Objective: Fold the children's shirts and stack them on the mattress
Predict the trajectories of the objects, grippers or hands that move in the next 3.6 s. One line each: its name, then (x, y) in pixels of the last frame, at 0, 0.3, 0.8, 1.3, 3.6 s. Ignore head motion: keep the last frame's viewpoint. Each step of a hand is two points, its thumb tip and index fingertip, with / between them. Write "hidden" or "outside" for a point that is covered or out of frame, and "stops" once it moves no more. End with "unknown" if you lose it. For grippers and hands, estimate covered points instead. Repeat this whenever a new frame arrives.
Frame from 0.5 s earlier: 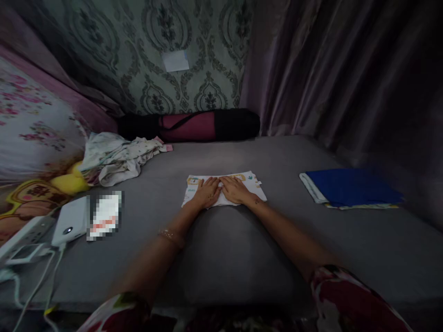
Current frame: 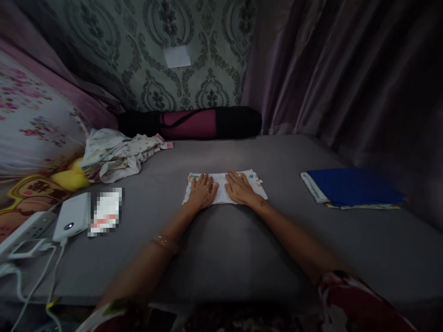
folded white garment with orange cartoon prints: (224, 187) (224, 187) (224, 187) (224, 186) (285, 178)
right hand: (226, 184)/(226, 175) (224, 188)/(224, 177) (219, 195)/(217, 183) (225, 188)/(225, 178) (327, 173)/(331, 173)

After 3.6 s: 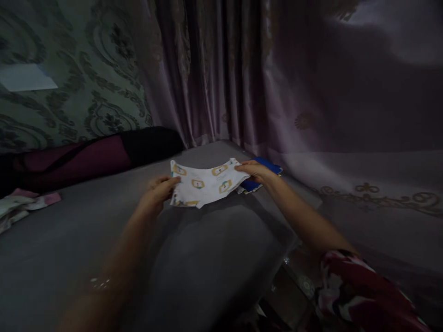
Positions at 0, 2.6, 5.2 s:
folded white garment with orange cartoon prints: (207, 184) (251, 171) hidden
right hand: (232, 169)/(234, 169) (273, 162)/(272, 161) (207, 207)/(202, 195)

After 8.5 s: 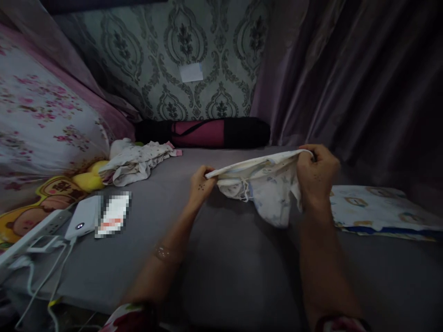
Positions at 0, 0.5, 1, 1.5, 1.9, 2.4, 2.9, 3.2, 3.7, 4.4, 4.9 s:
white baby shirt with blue trim and ties: (260, 183) (230, 194) (228, 210) (223, 211) (222, 209) (223, 208) (223, 190) (220, 163) (217, 163) (221, 159) (234, 160)
left hand: (216, 176)/(215, 174) (197, 166)/(194, 161) (207, 169)/(209, 184) (213, 184)/(210, 185) (213, 176)/(208, 183) (213, 176)/(207, 182) (205, 153)/(201, 156) (201, 146)/(194, 146) (200, 130)/(195, 134) (184, 129)/(185, 132) (200, 138)/(199, 140)
right hand: (306, 154)/(297, 150) (280, 178)/(276, 182) (262, 190)/(265, 196) (263, 193)/(258, 194) (246, 188)/(245, 191) (245, 184)/(246, 187) (258, 159)/(257, 161) (264, 145)/(266, 145) (266, 140)/(266, 139) (271, 139)/(267, 139) (266, 138)/(264, 142)

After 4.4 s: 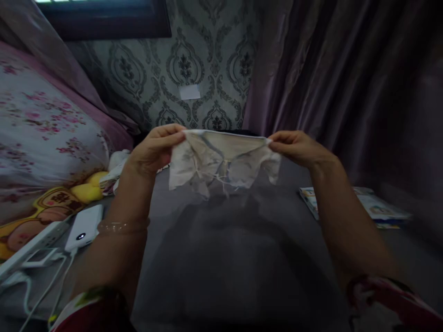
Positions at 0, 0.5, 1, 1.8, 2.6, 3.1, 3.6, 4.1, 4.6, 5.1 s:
white baby shirt with blue trim and ties: (224, 163) (235, 164) (236, 175) (235, 172) (235, 231) (229, 237) (227, 216) (225, 204) (225, 200) (224, 201)
left hand: (196, 139)/(195, 141) (207, 146)/(205, 148) (210, 149)/(206, 151) (206, 143)/(205, 144) (183, 168)/(180, 167) (205, 195)/(204, 198) (206, 183)/(205, 186) (207, 176)/(206, 178) (209, 174)/(208, 176) (212, 174)/(210, 175)
right hand: (263, 147)/(260, 147) (260, 146)/(258, 149) (259, 144)/(259, 148) (263, 139)/(261, 141) (271, 165)/(266, 167) (247, 195)/(247, 198) (243, 184)/(244, 186) (239, 176)/(240, 177) (237, 174)/(236, 174) (234, 173)/(232, 173)

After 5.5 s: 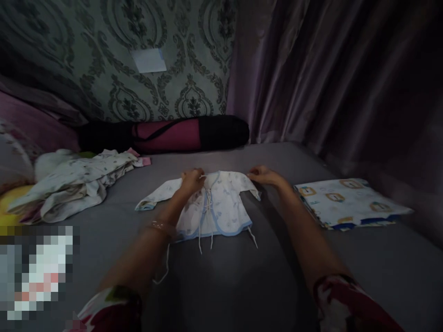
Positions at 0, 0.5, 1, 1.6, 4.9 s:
left hand: (204, 178)/(204, 175) (212, 192)/(216, 184) (214, 182)/(217, 181) (231, 181)/(232, 176) unknown
right hand: (246, 175)/(248, 173) (262, 183)/(254, 176) (272, 180)/(269, 179) (264, 178)/(264, 170) (197, 182)/(201, 180)

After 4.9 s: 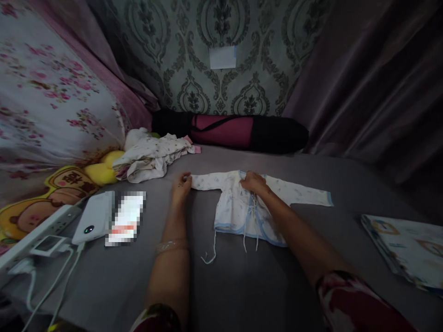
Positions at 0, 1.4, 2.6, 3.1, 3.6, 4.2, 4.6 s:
white baby shirt with blue trim and ties: (249, 205) (251, 204) (248, 203) (253, 206) (255, 205) stops
right hand: (243, 181)/(245, 180) (245, 174)/(240, 170) (248, 178)/(244, 174) (255, 220)/(255, 214) unknown

